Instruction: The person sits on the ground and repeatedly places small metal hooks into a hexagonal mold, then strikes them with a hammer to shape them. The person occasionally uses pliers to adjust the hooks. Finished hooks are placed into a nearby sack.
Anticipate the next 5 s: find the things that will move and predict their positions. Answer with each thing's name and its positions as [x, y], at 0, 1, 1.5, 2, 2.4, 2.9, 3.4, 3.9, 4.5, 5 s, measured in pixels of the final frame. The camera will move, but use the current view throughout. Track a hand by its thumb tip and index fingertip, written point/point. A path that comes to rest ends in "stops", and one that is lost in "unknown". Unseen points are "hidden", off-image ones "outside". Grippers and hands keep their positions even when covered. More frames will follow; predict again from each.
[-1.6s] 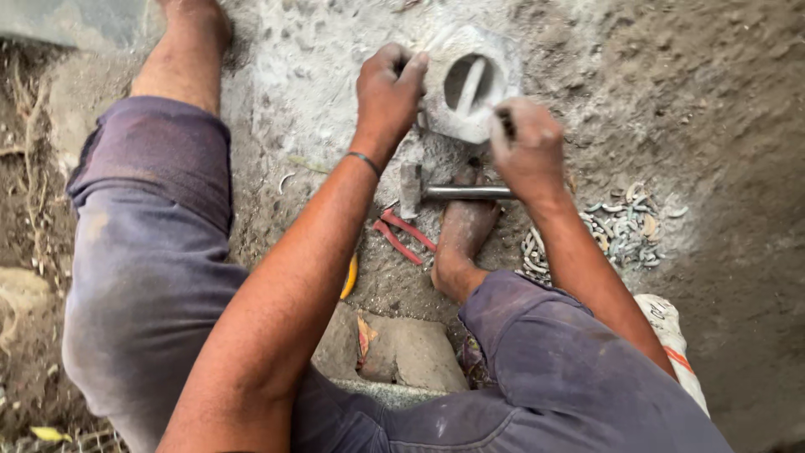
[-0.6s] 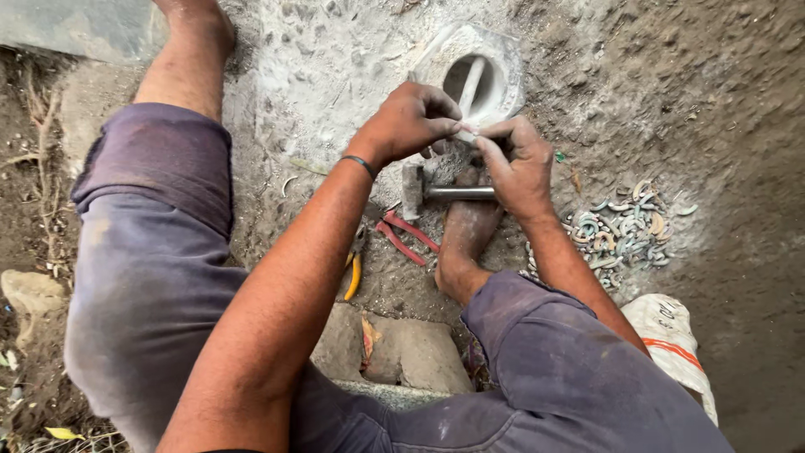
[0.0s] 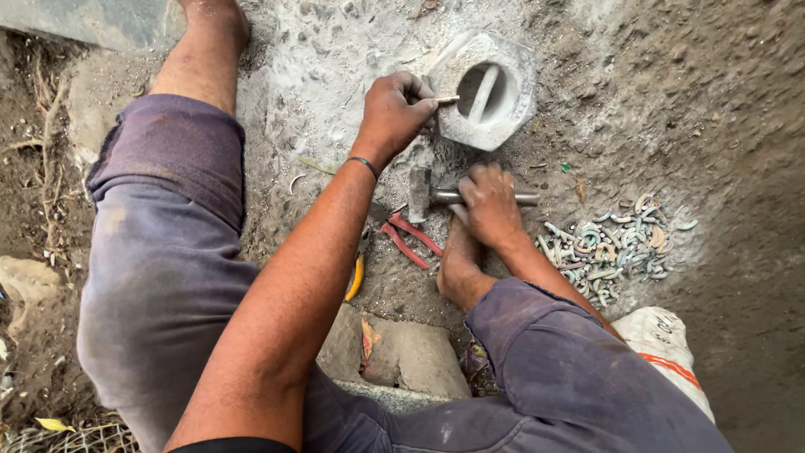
steel-handled hammer: [439, 196] [617, 147] [617, 102] [600, 74] [482, 103] [495, 91] [464, 129] [583, 75] [649, 85] [586, 81]
right hand: [452, 210]/[464, 192] [580, 130]/[557, 136] [554, 129]/[542, 136] [568, 114]/[560, 116] [494, 141]/[504, 150] [496, 132]/[502, 152] [471, 143]/[485, 146] [554, 128]/[542, 142] [576, 134]/[564, 144] [551, 126]/[550, 139]

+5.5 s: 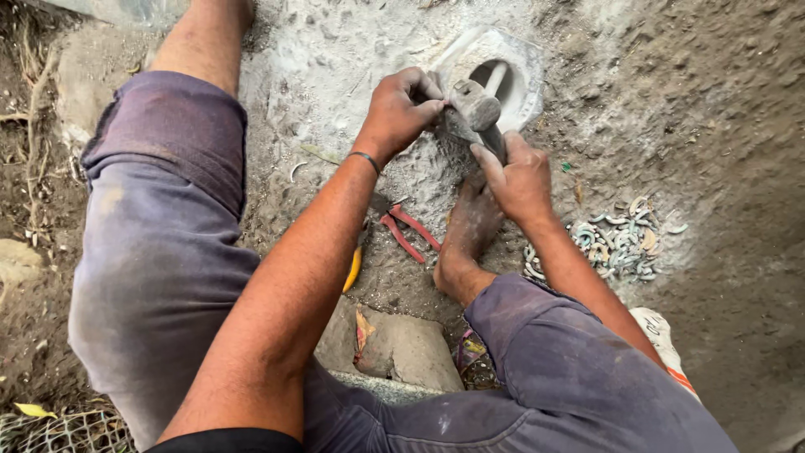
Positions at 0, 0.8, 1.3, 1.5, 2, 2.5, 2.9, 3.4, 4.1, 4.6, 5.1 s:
steel-handled hammer: [478, 116] [564, 101] [556, 100] [562, 140] [543, 126] [459, 193] [473, 179] stops
small coppery metal hook piece: [447, 103] [463, 101] [462, 101] [463, 101] [460, 101] [461, 91] [510, 123] [536, 103] [539, 94] [542, 87] [539, 97]
left hand: [446, 102]/[438, 98] [442, 106]/[438, 100] [440, 106]/[434, 102] [439, 106]/[432, 104] [442, 106]/[434, 105] [451, 95]/[447, 94] [502, 135]/[497, 125] [476, 103]/[463, 83] [505, 75]/[488, 44] [505, 72]/[496, 48] [497, 80]/[497, 73]
right hand: [482, 142]/[500, 155] [536, 147]/[540, 164] [532, 138]/[539, 153] [511, 143]/[517, 158] [515, 149]/[519, 159] [472, 206]/[487, 205] [518, 126]/[525, 126] [531, 105]/[536, 105] [522, 119]/[531, 126] [535, 118]/[535, 120] [530, 117]/[533, 115]

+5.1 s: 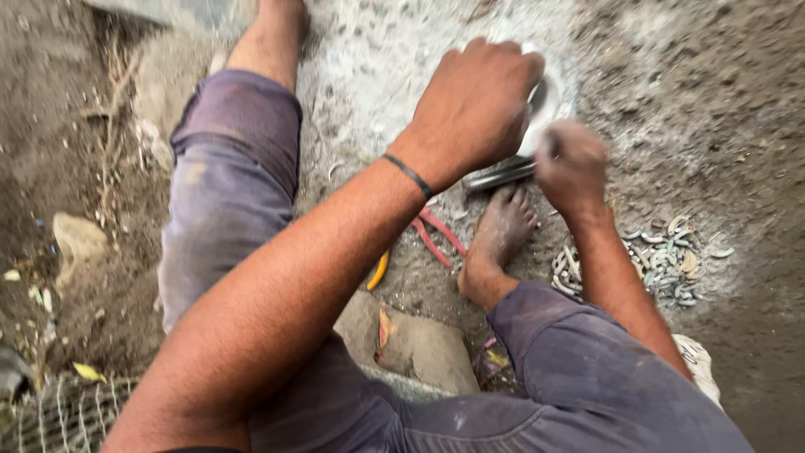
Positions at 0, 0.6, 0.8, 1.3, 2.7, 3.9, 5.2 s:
steel-handled hammer: [485, 180] [485, 180] [485, 180] [480, 192] [530, 114] [546, 142] [498, 198]
small coppery metal hook piece: [564, 115] [559, 127] [543, 110] [476, 118] [487, 113] [488, 115] [481, 105]
left hand: [521, 96]/[521, 90] [537, 135]/[537, 129] [526, 125]/[530, 122] [464, 115]/[467, 113] [474, 117]/[465, 111] [471, 126]/[463, 118] [472, 116]/[475, 106]
right hand: [555, 135]/[558, 133] [563, 135]/[573, 130] [548, 155]/[555, 146] [489, 203]/[497, 182] [530, 138]/[530, 158] [529, 160]/[526, 162] [489, 222]/[499, 218]

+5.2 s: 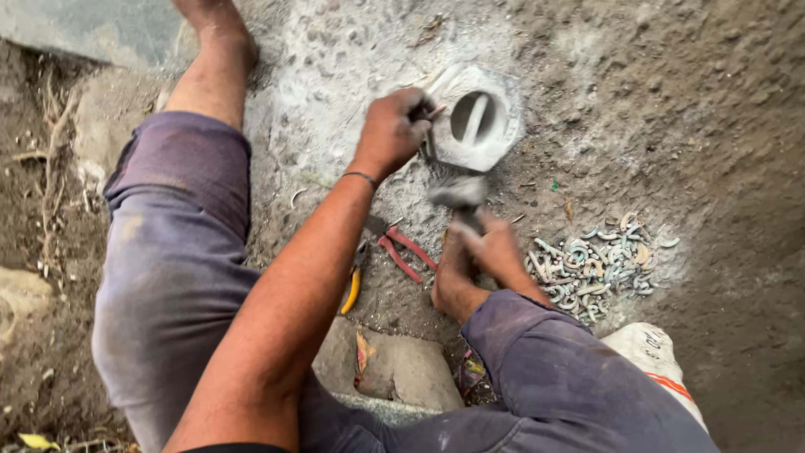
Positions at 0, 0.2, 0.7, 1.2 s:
steel-handled hammer: [462, 201] [437, 215] [454, 186] [454, 186]
small coppery metal hook piece: [435, 112] [447, 115] [505, 132] [483, 139]
left hand: [427, 123]/[429, 113] [436, 125]/[440, 119] [474, 134]/[470, 123] [432, 86]/[425, 80]
right hand: [455, 226]/[465, 220] [446, 235]/[461, 232] [500, 141]/[504, 136] [499, 138]/[504, 137]

